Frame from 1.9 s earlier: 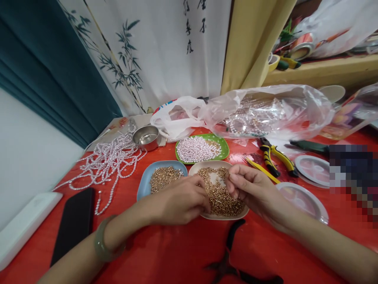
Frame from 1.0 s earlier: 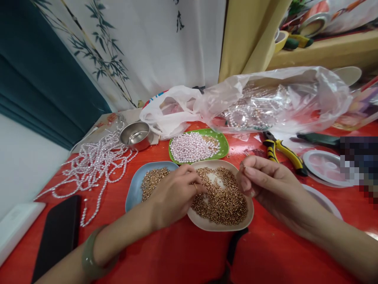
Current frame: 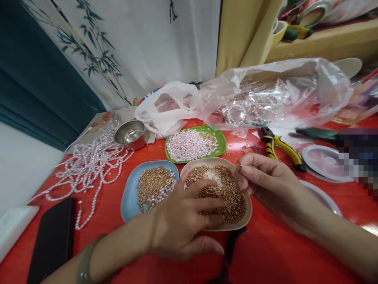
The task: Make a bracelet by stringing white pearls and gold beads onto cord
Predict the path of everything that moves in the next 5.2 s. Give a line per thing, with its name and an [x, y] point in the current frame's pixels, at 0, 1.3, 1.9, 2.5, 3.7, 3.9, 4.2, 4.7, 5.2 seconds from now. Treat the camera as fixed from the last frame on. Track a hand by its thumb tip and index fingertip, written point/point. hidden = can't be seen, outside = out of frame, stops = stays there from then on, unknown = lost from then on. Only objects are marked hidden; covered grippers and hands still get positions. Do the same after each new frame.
thin beading cord with gold beads: [240, 165] [241, 163] [242, 164] [241, 163] [240, 165] [239, 165] [239, 165] [234, 173] [209, 195]
left hand: [222, 249]/[225, 222] [228, 234]/[239, 221] [230, 246]/[232, 221] [231, 259]/[231, 221] [206, 233]/[215, 230] [197, 225]/[206, 231] [193, 224]/[198, 230] [205, 207]/[201, 209] [200, 181]/[201, 183]
right hand: [239, 166]/[243, 178] [241, 164]/[247, 176] [241, 164]/[246, 177] [242, 164]/[248, 177] [239, 165]/[246, 178] [241, 165]/[245, 178] [238, 165]/[245, 178] [232, 174]/[237, 185] [206, 195]/[212, 205]

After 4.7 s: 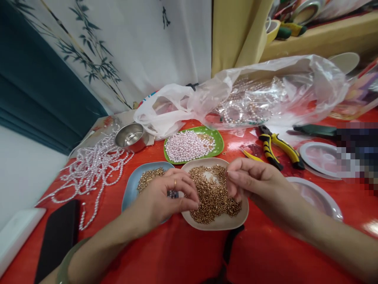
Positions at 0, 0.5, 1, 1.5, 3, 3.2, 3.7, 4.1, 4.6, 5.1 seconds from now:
thin beading cord with gold beads: [227, 172] [204, 194] [202, 191] [202, 190] [205, 202] [206, 202] [207, 192] [206, 189] [210, 177] [225, 163]
left hand: [201, 206]/[197, 208] [195, 181]/[197, 183] [196, 186]/[196, 183] [198, 186]/[197, 183] [228, 148]/[229, 152] [231, 146]/[231, 149] [205, 157]/[205, 157] [186, 136]/[186, 136] [180, 144]/[181, 145] [185, 153]/[186, 154]
right hand: [225, 173]/[231, 184] [201, 194]/[207, 204] [201, 192]/[209, 204] [201, 191]/[208, 204] [207, 207]/[212, 215] [209, 206]/[213, 215] [205, 196]/[211, 206] [205, 192]/[211, 201] [209, 178]/[213, 188] [227, 165]/[226, 170]

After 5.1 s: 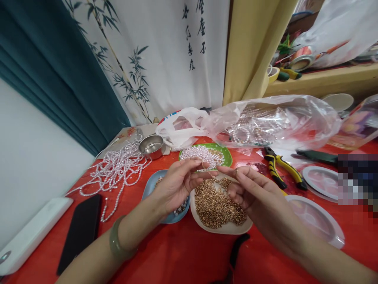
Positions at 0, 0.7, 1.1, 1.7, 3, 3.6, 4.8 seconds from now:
thin beading cord with gold beads: [234, 171] [238, 170] [216, 198] [207, 222] [208, 220] [208, 214] [218, 194]
left hand: [202, 161]/[203, 162] [202, 163]/[202, 163] [184, 153]/[183, 151] [173, 148]/[173, 145] [159, 147]/[159, 141] [159, 187]/[165, 187] [171, 183]/[174, 186]
right hand: [235, 172]/[234, 177] [240, 167]/[239, 170] [218, 198]/[222, 207] [208, 224]/[211, 231] [206, 220]/[212, 230] [204, 214]/[211, 224] [215, 193]/[220, 203]

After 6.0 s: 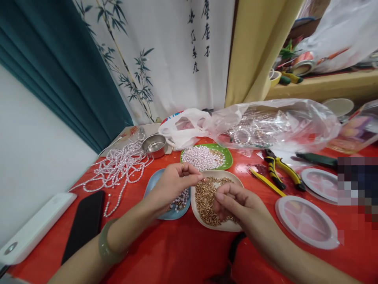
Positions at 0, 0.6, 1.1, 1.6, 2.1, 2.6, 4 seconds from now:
left hand: [203, 178]/[201, 178] [205, 182]/[203, 184] [206, 185]/[204, 186] [208, 184]/[207, 186] [212, 185]/[212, 185] [214, 187]/[213, 186] [218, 201]/[212, 202]
right hand: [212, 192]/[216, 201] [214, 193]/[220, 201] [214, 195]/[220, 203] [214, 193]/[219, 202] [215, 190]/[219, 200] [218, 191]/[220, 199] [223, 191]/[213, 182]

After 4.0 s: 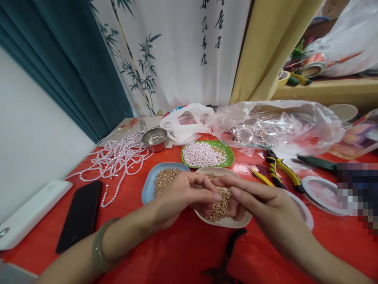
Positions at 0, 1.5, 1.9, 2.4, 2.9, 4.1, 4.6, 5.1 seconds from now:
thin beading cord with gold beads: [223, 192] [220, 198] [222, 197] stops
left hand: [223, 198]/[216, 198] [221, 202]/[220, 205] [219, 201]/[218, 204] [221, 201]/[218, 203] [221, 203]/[219, 204] [219, 206]/[219, 206] [218, 207]/[218, 207] [219, 208]/[220, 204]
right hand: [229, 188]/[218, 178] [233, 202]/[215, 192] [238, 208]/[215, 192] [237, 207]/[220, 191] [232, 208]/[224, 209] [233, 211]/[233, 220] [233, 211]/[235, 223] [233, 210]/[234, 219]

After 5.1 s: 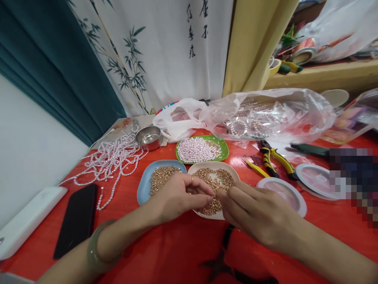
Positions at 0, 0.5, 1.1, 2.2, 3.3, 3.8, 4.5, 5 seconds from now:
left hand: [212, 201]/[213, 197] [211, 201]/[210, 198] [212, 199]/[211, 199] [210, 199]/[213, 200] [210, 197]/[217, 200] [209, 199]/[213, 205] [208, 199]/[210, 207] [209, 203]/[210, 211]
right hand: [225, 202]/[228, 211] [226, 200]/[228, 211] [226, 202]/[227, 210] [225, 200]/[226, 209] [224, 198]/[218, 199] [225, 200]/[221, 202] [228, 200]/[223, 206] [230, 201]/[224, 205]

